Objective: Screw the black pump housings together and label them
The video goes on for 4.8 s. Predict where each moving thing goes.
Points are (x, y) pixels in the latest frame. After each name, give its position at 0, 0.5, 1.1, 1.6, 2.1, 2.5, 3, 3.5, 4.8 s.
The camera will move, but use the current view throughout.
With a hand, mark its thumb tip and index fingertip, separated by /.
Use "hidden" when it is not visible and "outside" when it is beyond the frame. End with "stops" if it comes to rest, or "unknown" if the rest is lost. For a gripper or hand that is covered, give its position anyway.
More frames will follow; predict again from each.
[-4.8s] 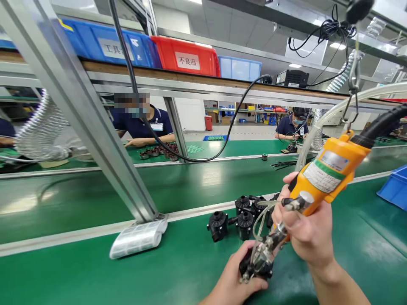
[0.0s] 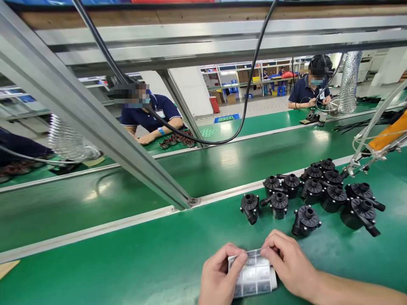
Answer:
curled sheet of silver labels: (252, 274) (253, 273) (256, 274) (260, 280) (256, 266) (229, 265) stops
black pump housing: (305, 220) (305, 220) (305, 220) (305, 220) (306, 220) (285, 263) (274, 246) (274, 247) (278, 247)
small silver label: hidden hidden hidden hidden hidden (277, 227) (288, 243) (280, 259) hidden
small silver label: hidden hidden hidden hidden hidden (290, 194) (294, 191) (281, 199) hidden
small silver label: hidden hidden hidden hidden hidden (301, 204) (306, 191) (288, 200) hidden
left hand: (246, 254)/(245, 263) (244, 252)/(241, 264) (246, 254)/(246, 258) (251, 258)/(254, 267) (266, 299)/(278, 285) (264, 293)/(266, 265) (284, 272)/(267, 221) (285, 271)/(267, 225) (292, 286)/(272, 242)
right hand: (264, 249)/(265, 258) (268, 259)/(262, 260) (271, 257)/(267, 237) (268, 262)/(272, 231) (303, 215)/(323, 190) (292, 245)/(304, 208) (301, 233)/(309, 198) (287, 249)/(292, 207) (279, 262)/(280, 212)

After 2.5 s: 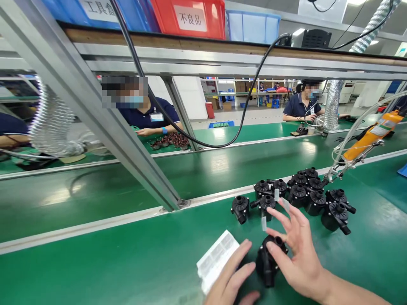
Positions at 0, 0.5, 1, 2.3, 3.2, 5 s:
black pump housing: (270, 258) (261, 247) (261, 247) (264, 247) (289, 291) (289, 291)
black pump housing: (266, 206) (266, 206) (266, 206) (266, 206) (260, 248) (253, 247)
small silver label: (264, 224) (273, 238) (265, 254) hidden hidden hidden
small silver label: (277, 195) (281, 193) (269, 201) hidden (266, 201) hidden
small silver label: (286, 204) (291, 194) (276, 202) hidden (274, 201) hidden
left hand: (249, 292)/(253, 261) (268, 267)/(255, 223) (269, 266)/(255, 226) (275, 284)/(259, 243) (271, 275)/(249, 222) unknown
right hand: (276, 240)/(287, 207) (284, 230)/(293, 199) (272, 246)/(279, 208) (264, 261)/(268, 212) (266, 254)/(274, 206) (271, 261)/(252, 218)

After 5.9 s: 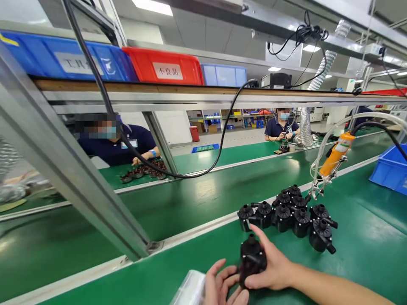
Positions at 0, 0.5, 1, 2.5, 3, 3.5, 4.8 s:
curled sheet of silver labels: (191, 291) (191, 291) (191, 291) hidden hidden (235, 269) (241, 259)
black pump housing: (252, 261) (239, 264) (238, 264) (255, 265) (253, 292) stops
right hand: (245, 288)/(248, 225) (252, 260)/(252, 247) (244, 269)/(249, 284) (252, 289)/(244, 256) (260, 248)/(252, 238) (246, 264)/(245, 247) (255, 243)/(250, 243)

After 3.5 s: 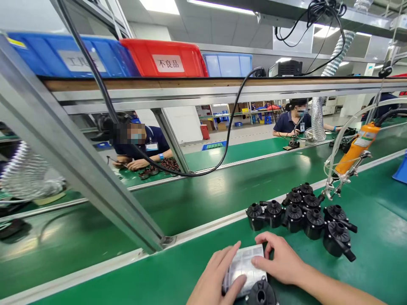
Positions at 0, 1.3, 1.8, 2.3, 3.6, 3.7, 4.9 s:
curled sheet of silver labels: (245, 269) (251, 258) (254, 255) (259, 258) (207, 252) stops
black pump housing: (293, 217) (293, 217) (293, 217) (293, 217) (266, 248) (264, 246) (260, 247)
small silver label: hidden hidden hidden hidden (278, 197) (280, 194) (273, 206)
left hand: (239, 275)/(242, 246) (251, 238)/(253, 239) (253, 239)/(253, 229) (254, 242)/(255, 238) (270, 265)/(266, 231) (267, 261)/(266, 233) (263, 269)/(257, 230)
right hand: (256, 262)/(254, 245) (265, 242)/(260, 242) (266, 240)/(264, 217) (265, 243)/(268, 214) (273, 228)/(283, 199) (274, 226)/(284, 197) (272, 247)/(276, 212)

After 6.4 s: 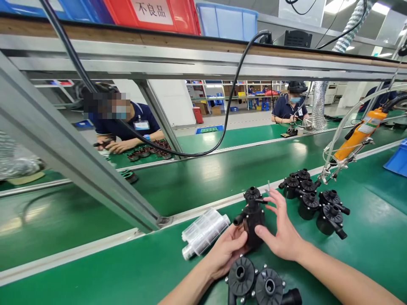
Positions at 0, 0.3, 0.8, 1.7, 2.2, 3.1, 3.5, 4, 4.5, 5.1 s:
black pump housing: (253, 224) (255, 224) (256, 225) (258, 225) (268, 251) stops
black pump housing: (253, 197) (253, 197) (253, 197) (253, 197) (253, 197) (251, 217) (251, 217) (251, 217) (252, 219) (238, 244)
small silver label: (268, 198) (263, 226) (260, 230) (262, 234) hidden hidden hidden hidden hidden hidden
small silver label: (273, 191) (270, 195) (267, 196) (273, 186) (276, 181) (253, 220) (254, 221) (253, 221) (256, 224) hidden
left hand: (249, 233)/(255, 215) (253, 236)/(251, 205) (255, 236)/(252, 205) (256, 246)/(252, 208) (249, 225)/(259, 228) (248, 214)/(247, 201) (248, 213)/(248, 202) (248, 214)/(248, 203) (249, 217)/(249, 204) (215, 219)/(213, 220)
right hand: (260, 227)/(270, 196) (268, 216)/(272, 197) (262, 221)/(268, 199) (259, 237)/(264, 198) (271, 211)/(277, 182) (253, 216)/(255, 222) (255, 218)/(256, 223) (258, 219)/(256, 219) (256, 224)/(256, 206) (262, 228)/(254, 225)

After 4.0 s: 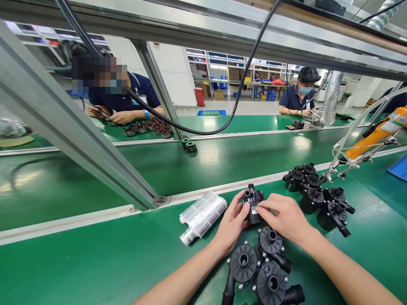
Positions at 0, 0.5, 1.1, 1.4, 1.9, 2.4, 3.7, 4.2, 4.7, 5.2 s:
curled sheet of silver labels: (203, 215) (203, 215) (204, 217) (207, 217) (217, 208) (219, 211) (221, 214) (224, 213) (214, 211) (214, 211)
black pump housing: (253, 206) (254, 208) (238, 232) stops
left hand: (250, 203)/(249, 191) (251, 206)/(250, 193) (216, 204)/(213, 205) (207, 217)/(204, 197) (226, 196)/(223, 190) (225, 192)/(221, 198) (231, 195)/(229, 194) (234, 197)/(230, 199) (215, 187)/(210, 171) (271, 211)/(271, 194)
right hand: (259, 209)/(256, 209) (257, 213)/(257, 195) (261, 218)/(254, 214) (239, 199)/(238, 196) (234, 194)/(233, 189) (236, 190)/(235, 194) (235, 196)/(238, 167) (237, 196)/(235, 168) (294, 187)/(301, 161) (300, 190)/(304, 163)

